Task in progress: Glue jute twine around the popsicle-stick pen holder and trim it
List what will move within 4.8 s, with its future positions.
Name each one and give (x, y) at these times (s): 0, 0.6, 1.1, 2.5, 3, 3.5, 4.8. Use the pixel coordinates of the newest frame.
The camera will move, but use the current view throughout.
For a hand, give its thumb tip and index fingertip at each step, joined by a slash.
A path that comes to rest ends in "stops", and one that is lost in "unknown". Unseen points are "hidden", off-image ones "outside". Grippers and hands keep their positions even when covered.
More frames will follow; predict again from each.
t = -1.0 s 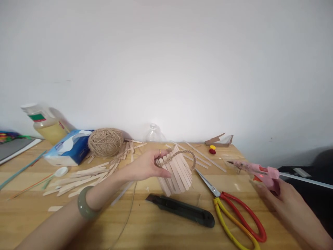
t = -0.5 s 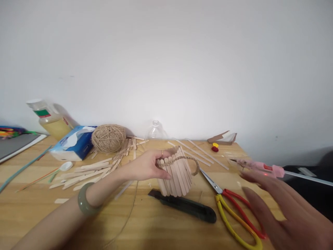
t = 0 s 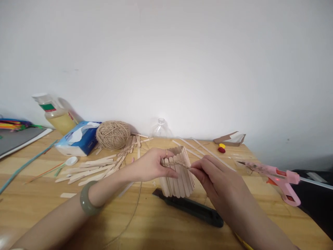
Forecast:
popsicle-stick pen holder: (177, 174) (177, 175) (178, 177) (182, 185) (179, 190) (175, 193) (168, 150)
braided jute twine: (178, 165) (179, 168) (178, 169) (185, 165) (181, 166) (180, 171) (158, 148)
left hand: (181, 178)/(183, 169) (181, 181)/(177, 175) (183, 185)/(179, 180) (182, 172)/(165, 179) (183, 165)/(176, 178) (183, 170)/(175, 183) (156, 131)/(169, 136)
right hand: (194, 166)/(194, 175) (194, 164)/(197, 174) (192, 163)/(196, 169) (197, 153)/(196, 151) (190, 173)/(183, 172) (188, 177)/(185, 182) (234, 176)/(226, 178)

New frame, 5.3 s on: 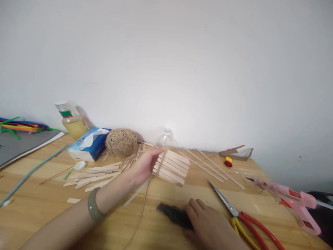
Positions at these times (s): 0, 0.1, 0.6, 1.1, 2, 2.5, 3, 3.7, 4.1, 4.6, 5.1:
popsicle-stick pen holder: (172, 167) (176, 164) (179, 156) (169, 176) (165, 196) (164, 198) (164, 197) (164, 199) (166, 203) (167, 192) (169, 190)
black utility knife: (182, 218) (183, 217) (213, 178) (197, 168) (194, 176) (189, 175) (188, 174) (190, 176) (187, 175) (199, 177) (202, 176)
braided jute twine: (161, 162) (166, 160) (168, 146) (171, 156) (172, 176) (172, 177) (172, 177) (172, 177) (173, 178) (172, 173) (173, 170)
left hand: (166, 147)/(170, 151) (169, 152)/(170, 151) (170, 145)/(171, 149) (171, 153)/(171, 161) (175, 168)/(163, 178) (176, 168)/(163, 180) (176, 169)/(163, 179) (174, 169)/(162, 179) (175, 169)/(163, 180) (173, 164)/(166, 175) (172, 163)/(167, 175)
right hand: (191, 232)/(186, 215) (194, 229)/(187, 220) (218, 178)/(207, 184) (197, 179)/(197, 165) (186, 190)/(192, 186) (186, 189)/(192, 185) (186, 189)/(190, 182) (186, 190)/(192, 186) (186, 188)/(191, 181) (191, 189)/(196, 185) (189, 185)/(197, 180)

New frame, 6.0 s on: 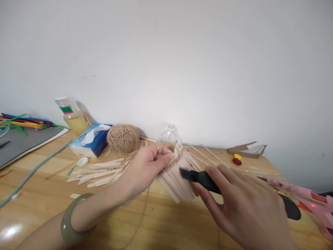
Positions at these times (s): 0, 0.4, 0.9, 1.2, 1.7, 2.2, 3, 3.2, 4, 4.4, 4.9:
popsicle-stick pen holder: (178, 174) (179, 174) (179, 176) (180, 177) (180, 178) (180, 180) (175, 195) (174, 195) (171, 194) (173, 199) (170, 196)
black utility knife: (232, 190) (232, 190) (230, 189) (228, 187) (220, 181) (218, 180) (227, 188) (225, 188) (222, 186) (223, 185) (213, 181)
braided jute twine: (175, 161) (176, 163) (176, 164) (176, 165) (174, 164) (173, 165) (182, 175) (182, 176) (180, 176) (179, 176) (178, 174)
left hand: (175, 153)/(170, 163) (176, 157)/(171, 167) (178, 157)/(172, 168) (178, 156)/(174, 167) (177, 153)/(172, 165) (177, 155)/(172, 164) (182, 165)/(175, 176) (181, 166)/(175, 176) (179, 167)/(173, 176) (179, 166)/(171, 175) (179, 165)/(170, 172)
right hand: (199, 182)/(211, 181) (198, 182)/(209, 180) (197, 182)/(207, 178) (196, 180)/(206, 176) (196, 177)/(203, 173) (206, 179)/(212, 179) (197, 189)/(204, 184) (195, 188)/(202, 182) (192, 186)/(201, 181) (193, 188)/(202, 180) (202, 179)/(200, 177)

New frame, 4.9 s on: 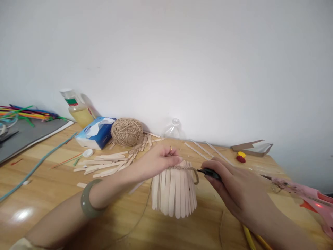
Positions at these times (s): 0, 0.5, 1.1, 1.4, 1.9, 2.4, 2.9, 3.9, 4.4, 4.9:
popsicle-stick pen holder: (174, 189) (174, 191) (173, 203) (172, 210) (172, 213) (172, 213) (172, 215) (169, 203) (170, 209) (170, 211)
black utility knife: (219, 176) (228, 187) (246, 201) (253, 206) (252, 207) (250, 206) (252, 210) (248, 205) (259, 217) (260, 220)
braided jute twine: (183, 168) (184, 171) (190, 181) (193, 191) (194, 192) (194, 192) (195, 195) (188, 183) (192, 190) (193, 192)
left hand: (184, 159)/(174, 166) (184, 162)/(174, 168) (189, 170)/(180, 179) (190, 179)/(182, 191) (191, 182)/(182, 194) (191, 183)/(182, 195) (191, 183)/(184, 195) (185, 172)/(177, 182) (187, 177)/(179, 189) (187, 180)/(181, 193)
right hand: (207, 174)/(205, 172) (201, 176)/(210, 181) (207, 188)/(219, 196) (207, 194)/(222, 204) (205, 197)/(222, 206) (205, 198)/(222, 206) (204, 211)/(218, 218) (205, 190)/(216, 200) (209, 196)/(220, 207) (209, 199)/(220, 210)

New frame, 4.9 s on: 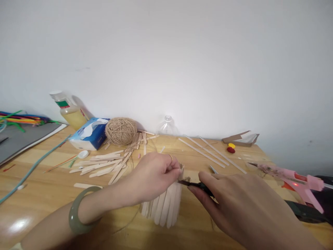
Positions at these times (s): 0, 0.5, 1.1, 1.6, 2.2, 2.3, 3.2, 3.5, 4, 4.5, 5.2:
popsicle-stick pen holder: (162, 198) (163, 200) (164, 202) (180, 150) (185, 143) (185, 142) (187, 144) (187, 143) (185, 143) (185, 145) (184, 157)
black utility knife: (238, 197) (241, 199) (241, 200) (201, 161) (235, 168) (233, 169) (234, 167) (234, 166) (232, 167) (234, 168) (222, 169)
braided jute twine: (183, 180) (184, 181) (184, 183) (170, 142) (175, 139) (175, 139) (177, 140) (176, 139) (172, 138) (175, 140) (178, 153)
left hand: (178, 170)/(173, 181) (179, 172)/(173, 184) (179, 175)/(174, 187) (170, 137)/(165, 146) (174, 141)/(166, 148) (175, 141)/(167, 147) (176, 144)/(168, 149) (177, 143)/(167, 148) (171, 139)/(163, 147) (176, 142)/(167, 149) (177, 146)/(170, 156)
right hand: (196, 184)/(207, 193) (197, 187)/(209, 196) (197, 189)/(210, 198) (200, 165)/(194, 152) (204, 165)/(192, 150) (202, 166)/(191, 151) (205, 164)/(192, 147) (207, 163)/(192, 146) (205, 164)/(193, 145) (208, 163)/(191, 147) (201, 161)/(200, 149)

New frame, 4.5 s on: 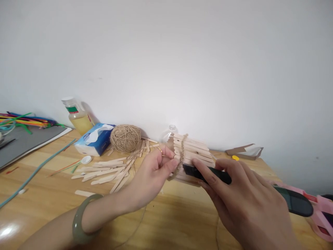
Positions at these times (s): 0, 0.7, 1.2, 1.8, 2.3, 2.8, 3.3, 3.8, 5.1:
popsicle-stick pen holder: (191, 159) (190, 171) (186, 181) (190, 174) (197, 185) (188, 187) (181, 187) (184, 186) (197, 198)
black utility knife: (241, 185) (229, 186) (213, 189) (217, 196) (227, 177) (219, 193) (200, 189) (200, 181) (224, 172)
braided jute twine: (182, 153) (184, 166) (187, 173) (191, 172) (186, 175) (180, 176) (180, 176) (182, 176) (194, 173)
left hand: (183, 156)/(173, 161) (184, 159)/(176, 168) (190, 164)/(183, 173) (192, 168)/(182, 171) (191, 168)/(182, 170) (185, 164)/(180, 169) (189, 164)/(182, 174) (190, 169)/(188, 172) (190, 171)/(182, 168)
right hand: (214, 179)/(197, 160) (207, 175)/(206, 164) (200, 174)/(192, 174) (203, 182)/(195, 178) (223, 168)/(215, 169) (205, 177)/(196, 174) (196, 177)/(188, 178) (194, 177)/(193, 179) (207, 171)/(207, 175)

